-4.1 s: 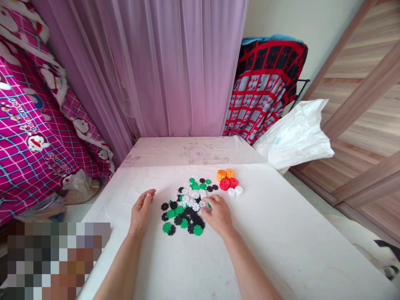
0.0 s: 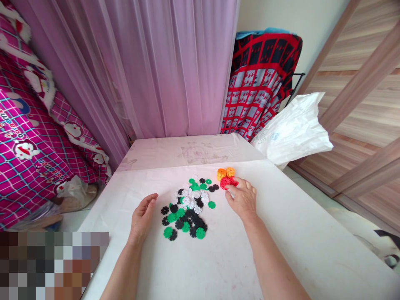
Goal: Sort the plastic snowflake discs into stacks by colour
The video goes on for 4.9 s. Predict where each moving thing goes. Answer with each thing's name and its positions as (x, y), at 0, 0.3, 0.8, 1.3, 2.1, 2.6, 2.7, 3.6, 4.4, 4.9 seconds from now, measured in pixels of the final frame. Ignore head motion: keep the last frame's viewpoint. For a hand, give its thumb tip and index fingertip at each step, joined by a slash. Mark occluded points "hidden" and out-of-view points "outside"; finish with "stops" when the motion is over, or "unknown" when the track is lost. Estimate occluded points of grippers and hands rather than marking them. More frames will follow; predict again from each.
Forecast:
white snowflake disc: hidden hidden (204, 196) (204, 195) (235, 189) (234, 189) hidden hidden hidden hidden
white snowflake disc: hidden hidden hidden hidden hidden hidden hidden (206, 198) (234, 189) hidden
right hand: (229, 191)/(225, 189) (230, 191)/(227, 189) (208, 199)/(208, 195) (203, 198)/(205, 194) (234, 189)/(235, 188) (233, 189)/(232, 189) (231, 191)/(230, 194) (206, 199)/(206, 197) (233, 189)/(234, 185) (219, 195)/(217, 197)

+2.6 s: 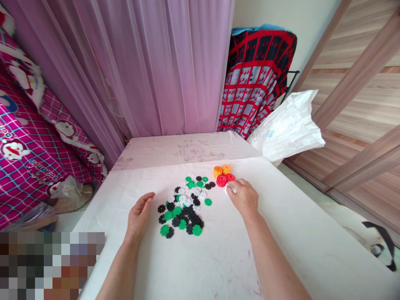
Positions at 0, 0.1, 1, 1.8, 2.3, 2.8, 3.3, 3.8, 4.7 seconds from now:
white snowflake disc: hidden hidden (202, 195) (230, 186) hidden hidden hidden hidden hidden
white snowflake disc: hidden hidden hidden hidden hidden (198, 191) (198, 194) (231, 183) (229, 183)
right hand: (229, 186)/(228, 186) (227, 188)/(226, 191) (202, 197)/(203, 194) (229, 186)/(229, 183) (215, 193)/(213, 194) (202, 195)/(201, 189) (198, 197)/(196, 191) (230, 184)/(230, 180) (234, 187)/(222, 182)

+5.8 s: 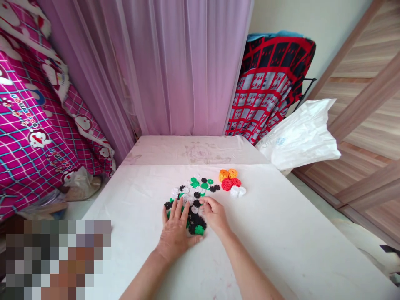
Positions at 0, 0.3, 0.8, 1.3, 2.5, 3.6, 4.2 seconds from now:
white snowflake disc: hidden hidden hidden hidden (200, 191) (217, 200) (216, 199)
left hand: (197, 234)/(189, 202) (184, 210)/(183, 196) (194, 220)/(198, 213) (183, 218)/(189, 211) (172, 208)/(176, 201) (174, 209)/(178, 203) (175, 209)/(179, 204)
right hand: (203, 202)/(197, 200) (209, 202)/(206, 196) (208, 200)/(208, 197) (215, 211)/(210, 203) (199, 192)/(199, 190) (217, 202)/(219, 200) (216, 200)/(218, 198)

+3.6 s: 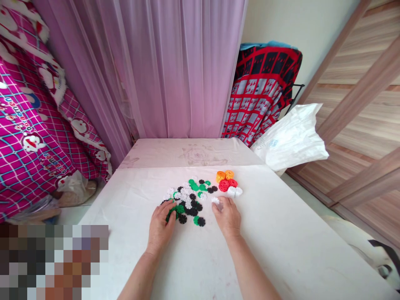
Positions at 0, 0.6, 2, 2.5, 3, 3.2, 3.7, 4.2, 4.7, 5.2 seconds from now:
white snowflake disc: hidden hidden hidden hidden hidden hidden hidden (195, 199) (193, 199) (216, 197)
right hand: (215, 203)/(217, 200) (214, 201)/(216, 199) (212, 200)/(214, 197) (216, 200)/(216, 199) (211, 201)/(209, 198) (195, 206)/(190, 202) (194, 203)/(195, 200) (196, 199)/(196, 196) (192, 201)/(193, 197) (211, 198)/(213, 194)

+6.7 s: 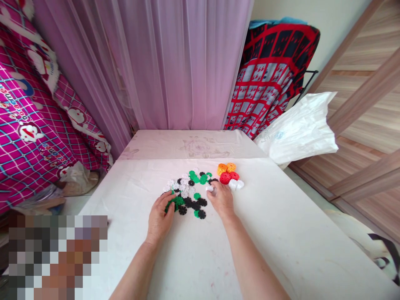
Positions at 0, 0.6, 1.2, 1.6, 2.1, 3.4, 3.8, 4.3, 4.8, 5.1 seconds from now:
right hand: (210, 191)/(210, 185) (218, 194)/(213, 192) (193, 193)/(193, 190) (193, 193)/(192, 191) (213, 187)/(215, 185) (226, 182)/(224, 179) (239, 186)/(233, 179) (227, 190)/(223, 184) (228, 190)/(224, 186) (232, 184)/(231, 177)

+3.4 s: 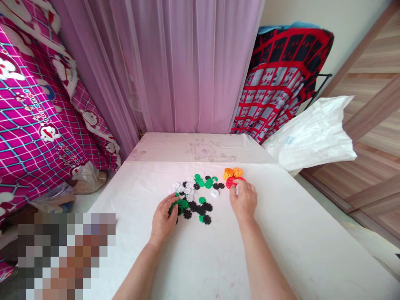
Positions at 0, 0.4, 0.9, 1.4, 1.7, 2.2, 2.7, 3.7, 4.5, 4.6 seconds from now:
right hand: (233, 187)/(231, 184) (247, 191)/(240, 184) (234, 195)/(229, 189) (234, 195)/(231, 191) (239, 189)/(238, 182) (239, 190)/(236, 183) (241, 191)/(239, 184) (241, 190)/(236, 184) (243, 191)/(241, 187) (243, 191)/(240, 187)

